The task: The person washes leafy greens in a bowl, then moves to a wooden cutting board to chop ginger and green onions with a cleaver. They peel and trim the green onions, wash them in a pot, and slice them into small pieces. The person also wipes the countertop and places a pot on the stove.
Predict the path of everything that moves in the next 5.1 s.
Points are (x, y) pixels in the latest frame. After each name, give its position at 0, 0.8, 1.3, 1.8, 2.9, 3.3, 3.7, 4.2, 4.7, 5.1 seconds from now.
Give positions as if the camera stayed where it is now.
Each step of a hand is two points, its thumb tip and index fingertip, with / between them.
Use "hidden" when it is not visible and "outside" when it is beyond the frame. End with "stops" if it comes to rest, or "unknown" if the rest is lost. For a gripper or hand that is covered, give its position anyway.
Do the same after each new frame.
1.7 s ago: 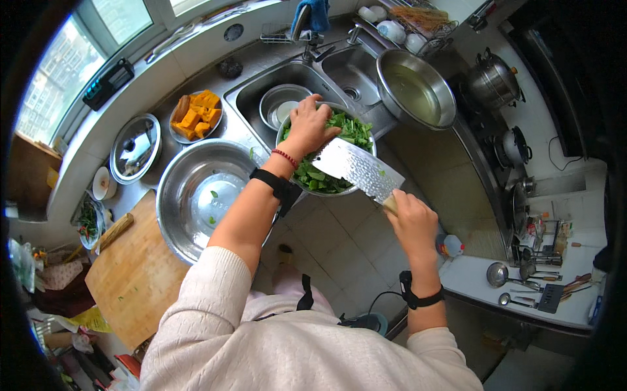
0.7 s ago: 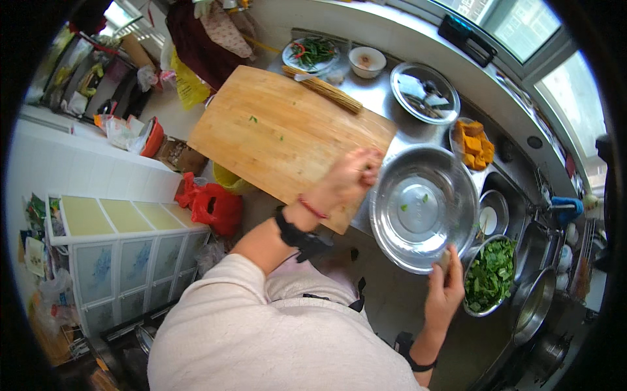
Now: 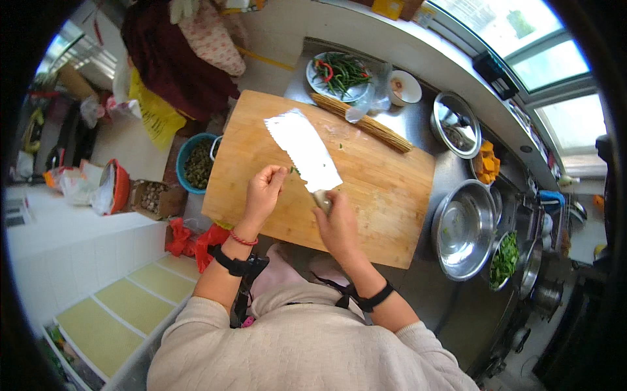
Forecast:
cleaver with wooden handle: (305, 154) (175, 189) (168, 184) (151, 205) (153, 208) (161, 203) (184, 200) (189, 195) stops
bamboo whisk brush: (362, 122) (354, 157) (388, 204) (343, 195) (207, 187) (210, 192) (374, 222) (224, 199) (219, 197) (310, 163)
left hand: (283, 171)/(286, 176) (175, 210)/(183, 213) (165, 210)/(172, 220) (156, 232)/(162, 238) (157, 236)/(164, 240) (165, 231)/(168, 237) (181, 221)/(182, 222) (187, 218)/(182, 220) stops
right hand: (317, 208)/(330, 194) (373, 195)/(376, 167) (378, 238)/(396, 218) (339, 233)/(356, 212) (221, 222)/(223, 191) (226, 218)/(228, 192) (364, 248)/(380, 234) (229, 241)/(241, 216) (230, 237)/(239, 208) (310, 198)/(325, 178)

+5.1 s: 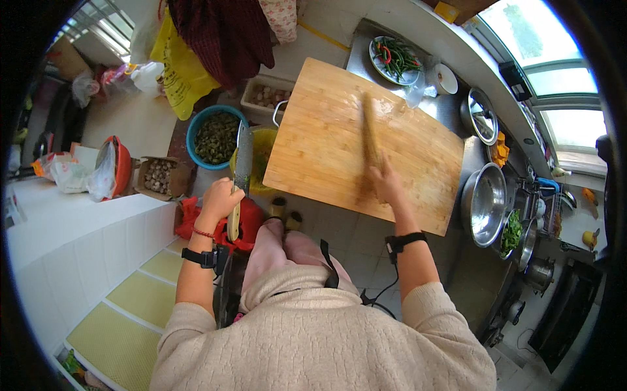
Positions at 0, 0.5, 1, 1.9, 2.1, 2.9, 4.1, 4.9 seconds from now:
cleaver with wooden handle: (242, 166) (242, 171) (239, 174) (252, 171) (248, 172) (184, 145) (342, 126) (342, 126)
bamboo whisk brush: (371, 137) (271, 169) (255, 201) (249, 177) (246, 178) (266, 215) (405, 162) (405, 162)
large empty steel basin: (484, 204) (484, 204) (484, 204) (484, 204) (484, 204) (484, 204) (486, 206) (525, 198)
left hand: (239, 190)/(230, 193) (242, 189)/(232, 189) (235, 196)/(235, 203) (231, 179)/(230, 179) (227, 178)/(226, 177) (172, 185)/(166, 180) (433, 194)/(427, 188) (502, 203)/(496, 205)
right hand: (372, 170)/(382, 151) (292, 214)/(294, 185) (282, 236)/(280, 208) (276, 203)/(275, 188) (273, 196)/(272, 181) (293, 243)/(286, 219) (471, 230)/(466, 228) (511, 224)/(507, 223)

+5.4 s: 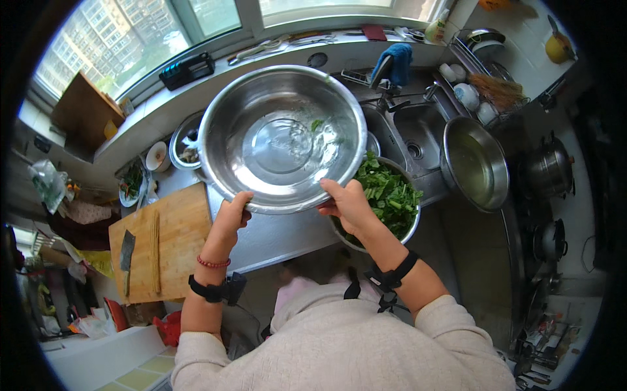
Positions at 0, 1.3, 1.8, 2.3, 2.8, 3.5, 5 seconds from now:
large empty steel basin: (283, 139) (338, 84) (357, 80) (373, 79) (242, 142) (125, 348) (142, 286)
left hand: (248, 190)/(246, 206) (332, 137)/(316, 128) (274, 216)/(260, 210) (273, 235)/(264, 229) (195, 336)/(193, 329) outside (172, 369)/(175, 369)
right hand: (324, 180)/(318, 187) (361, 149)/(334, 147) (365, 138)/(341, 140) (373, 139)/(341, 141) (315, 171)/(315, 180) (143, 334)/(146, 333) (155, 287)/(158, 288)

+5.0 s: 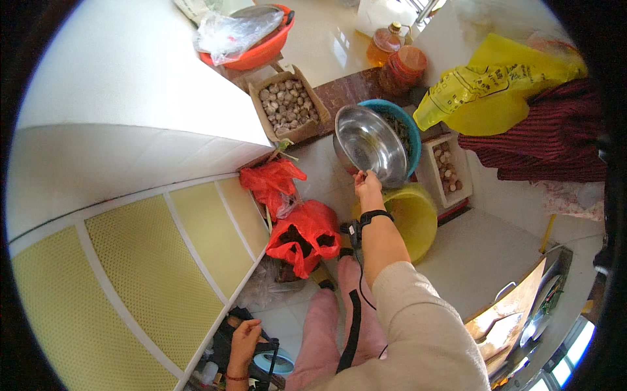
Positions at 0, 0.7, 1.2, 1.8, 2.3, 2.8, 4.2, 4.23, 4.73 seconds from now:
large empty steel basin: (370, 147) (363, 167) (363, 167) (363, 167) hidden hidden hidden hidden hidden
blue cleaning cloth: outside outside outside outside outside outside (465, 390) (467, 387) (492, 364)
left hand: (259, 327)/(260, 322) (278, 325)/(279, 317) outside outside (471, 381)/(485, 369) outside (458, 387)/(469, 384) (460, 384)/(471, 381) (486, 365)/(494, 360)
right hand: (368, 169)/(365, 172) (349, 262)/(341, 263) outside outside outside outside outside outside outside

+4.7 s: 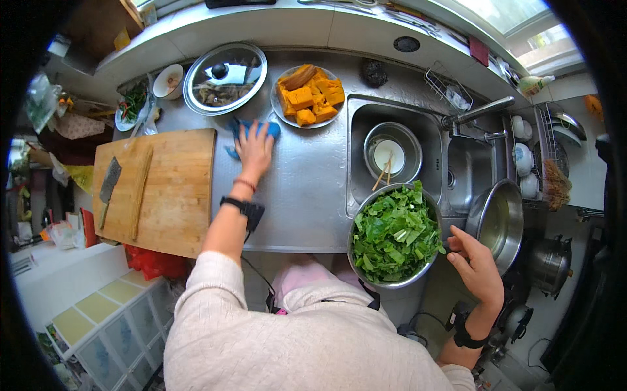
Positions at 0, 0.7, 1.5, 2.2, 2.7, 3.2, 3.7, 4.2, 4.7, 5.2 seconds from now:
blue cleaning cloth: (253, 136) (290, 162) (494, 79) (461, 81) (426, 51) stops
black two-handled pot: (518, 320) (518, 320) (518, 320) (518, 320) (518, 320) (512, 312) (518, 317) (517, 340) outside outside
left hand: (271, 142)/(267, 128) (297, 177)/(301, 156) (499, 102)/(506, 62) (472, 74)/(478, 67) (520, 77)/(510, 60) (527, 313)/(524, 307) (524, 309)/(522, 309) (540, 321)/(537, 321) (480, 385)/(477, 384) outside
right hand: (452, 257)/(455, 228) (456, 268)/(462, 246) (460, 286)/(468, 271) (464, 295)/(471, 284) (510, 339)/(512, 334) (520, 328)/(516, 332) (524, 329)/(521, 330) (516, 367)/(514, 363) outside outside

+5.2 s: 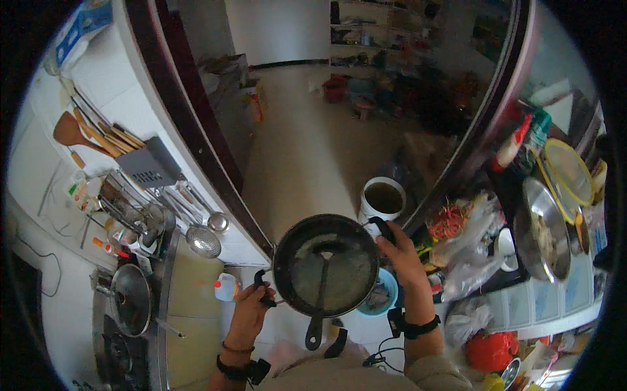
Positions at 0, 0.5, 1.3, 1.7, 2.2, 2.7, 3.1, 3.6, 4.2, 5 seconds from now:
black two-handled pot: (325, 265) (340, 187) (377, 137) (404, 135) (422, 140) (424, 142) hidden hidden hidden hidden
left hand: (259, 288)/(264, 285) (289, 183)/(294, 186) (351, 122)/(350, 129) (389, 116)/(386, 121) (413, 123)/(409, 126) (402, 132)/(404, 132) (374, 152)/(371, 154) (381, 244)/(385, 247) (399, 370)/(401, 371) outside/(368, 390)
right hand: (378, 236)/(383, 222) (386, 174)/(391, 174) (404, 139)/(409, 140) (423, 143)/(426, 147) (437, 153)/(439, 158) (427, 158)/(430, 164) (368, 210)/(370, 218) (335, 294)/(336, 300) outside outside

